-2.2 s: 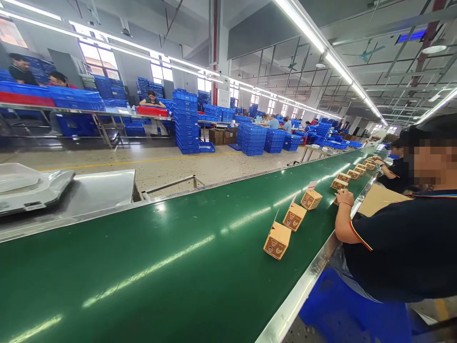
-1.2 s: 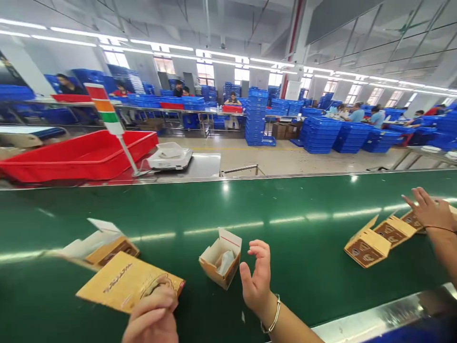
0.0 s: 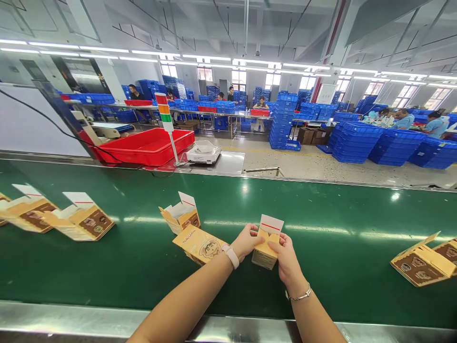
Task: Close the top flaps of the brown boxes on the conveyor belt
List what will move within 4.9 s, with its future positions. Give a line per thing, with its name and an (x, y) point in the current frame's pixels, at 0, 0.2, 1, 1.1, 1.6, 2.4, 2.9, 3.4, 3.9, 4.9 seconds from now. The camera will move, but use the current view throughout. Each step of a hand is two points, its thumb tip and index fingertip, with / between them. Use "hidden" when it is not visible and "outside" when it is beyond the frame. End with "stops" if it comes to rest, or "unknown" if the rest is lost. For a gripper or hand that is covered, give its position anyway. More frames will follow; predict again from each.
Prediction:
brown cardboard box: (266, 248) (271, 248) (400, 254) stops
brown cardboard box: (200, 245) (200, 245) (215, 244) (219, 244) (265, 258) (287, 263) (355, 262) stops
brown cardboard box: (181, 217) (181, 217) (181, 217) (181, 217) (181, 217) (181, 217) (181, 217) (259, 217) (253, 237) (269, 241)
left hand: (266, 240)/(259, 231) (268, 241)/(263, 232) (218, 252)/(217, 255) (208, 257)/(208, 257) (251, 268)/(252, 241) (283, 255)/(274, 236) (255, 235)/(233, 215) (252, 231)/(251, 212) (249, 245)/(257, 235) (259, 238)/(254, 227)
right hand: (268, 241)/(277, 234) (274, 243)/(280, 234) (223, 262)/(226, 232) (230, 257)/(230, 230) (277, 267)/(276, 251) (285, 259)/(295, 249) (268, 284)/(276, 269) (258, 232)/(266, 216) (252, 249)/(250, 237) (275, 232)/(281, 228)

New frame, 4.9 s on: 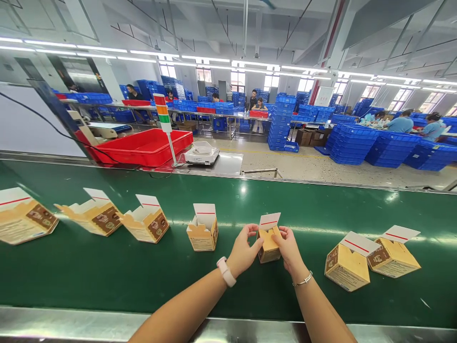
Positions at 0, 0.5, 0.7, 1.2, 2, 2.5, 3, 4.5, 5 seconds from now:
brown cardboard box: (269, 243) (318, 243) (318, 243) (318, 243) (318, 243) (318, 243) (318, 243) hidden hidden
brown cardboard box: (203, 232) (220, 230) (227, 230) (237, 233) (256, 233) stops
brown cardboard box: (146, 223) (146, 223) (146, 223) (146, 223) (190, 223) (206, 227) (293, 239) stops
brown cardboard box: (96, 216) (96, 216) (96, 216) (96, 216) (96, 216) (96, 216) (96, 216) (173, 214) (210, 211)
left hand: (259, 239)/(254, 228) (212, 232)/(216, 222) (223, 225)/(221, 230) (238, 226)/(232, 220) (198, 219)/(197, 226) (217, 221)/(209, 216) (168, 215)/(157, 208) (222, 227)/(224, 230) (243, 243)/(241, 246)
right hand: (274, 234)/(280, 229) (220, 242)/(223, 225) (231, 226)/(231, 233) (243, 224)/(251, 220) (207, 224)/(207, 229) (222, 221)/(229, 217) (198, 238)/(198, 224) unknown

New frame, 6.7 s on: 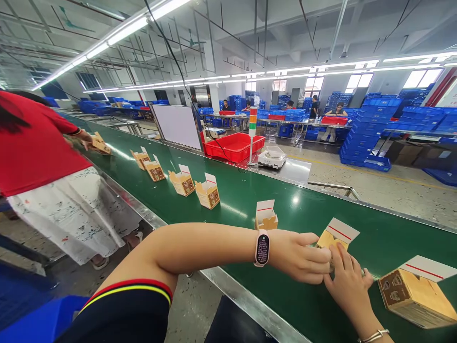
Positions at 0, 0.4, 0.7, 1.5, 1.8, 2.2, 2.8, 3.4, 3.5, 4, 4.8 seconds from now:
brown cardboard box: (334, 240) (343, 250) (351, 256) hidden hidden hidden hidden hidden hidden hidden hidden
brown cardboard box: (266, 218) (266, 218) (266, 218) (301, 234) (312, 238) (322, 245) (340, 255) (364, 275) (375, 281) (426, 321) outside
left hand: (318, 271)/(311, 267) (317, 275)/(311, 271) (319, 273)/(311, 273) (307, 269)/(303, 269) (303, 264)/(301, 265) (307, 267)/(302, 266) (316, 275)/(310, 274) (320, 303)/(333, 284) (331, 311)/(342, 288) (360, 337)/outside outside
right hand: (330, 265)/(328, 247) (334, 264)/(340, 246) (349, 266)/(349, 251) (348, 263)/(349, 274) (326, 259)/(340, 241) (313, 262)/(336, 247) (329, 277)/(351, 265) (344, 295)/(362, 288) (352, 300)/(373, 295) outside outside

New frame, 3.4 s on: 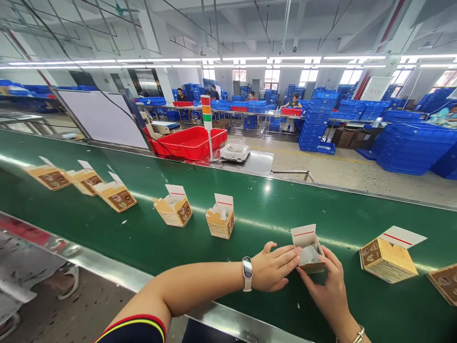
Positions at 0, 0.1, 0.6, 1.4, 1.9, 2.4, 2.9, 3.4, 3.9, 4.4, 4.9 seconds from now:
brown cardboard box: (309, 252) (317, 255) (351, 280) (405, 302) outside outside outside stops
brown cardboard box: (221, 220) (221, 220) (221, 220) (221, 220) (221, 220) (221, 220) (221, 220) (315, 255) (332, 261) (380, 279) (380, 279)
brown cardboard box: (174, 210) (174, 210) (174, 210) (174, 210) (174, 210) (174, 210) (174, 210) (174, 210) (174, 210) (174, 210) (287, 240)
left hand: (286, 279)/(295, 259) (295, 282)/(303, 260) (317, 295)/(335, 299) (326, 296)/(354, 310) (394, 315)/(401, 303) (412, 295)/(398, 274) (419, 305)/(398, 279) (295, 252)/(298, 246) (313, 246)/(307, 235) (288, 261)/(283, 244) (278, 234)/(279, 240)
right hand: (303, 266)/(316, 256) (310, 268)/(324, 259) (337, 296)/(356, 298) (362, 311)/(383, 320) (414, 309)/(413, 306) (416, 296)/(432, 299) outside (308, 258)/(305, 245) (318, 246)/(326, 243) (336, 246)/(350, 245) (283, 234)/(280, 241)

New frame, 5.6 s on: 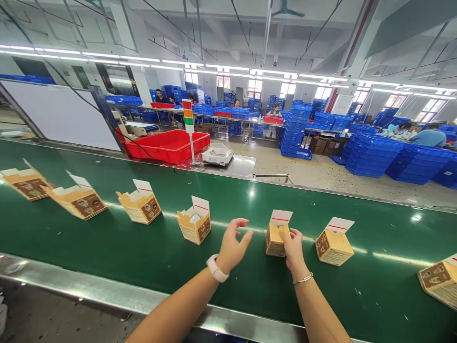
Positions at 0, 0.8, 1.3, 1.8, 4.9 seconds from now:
brown cardboard box: (277, 237) (421, 267) stops
brown cardboard box: (194, 225) (214, 225) (338, 256) stops
brown cardboard box: (141, 206) (141, 206) (141, 206) (171, 204) (265, 230)
left hand: (247, 231)/(243, 224) (211, 217)/(199, 208) (205, 214)/(195, 210) (183, 210)/(164, 203) unknown
right hand: (281, 233)/(290, 231) (220, 222)/(222, 226) (233, 226)/(245, 218) (179, 225)/(183, 209) unknown

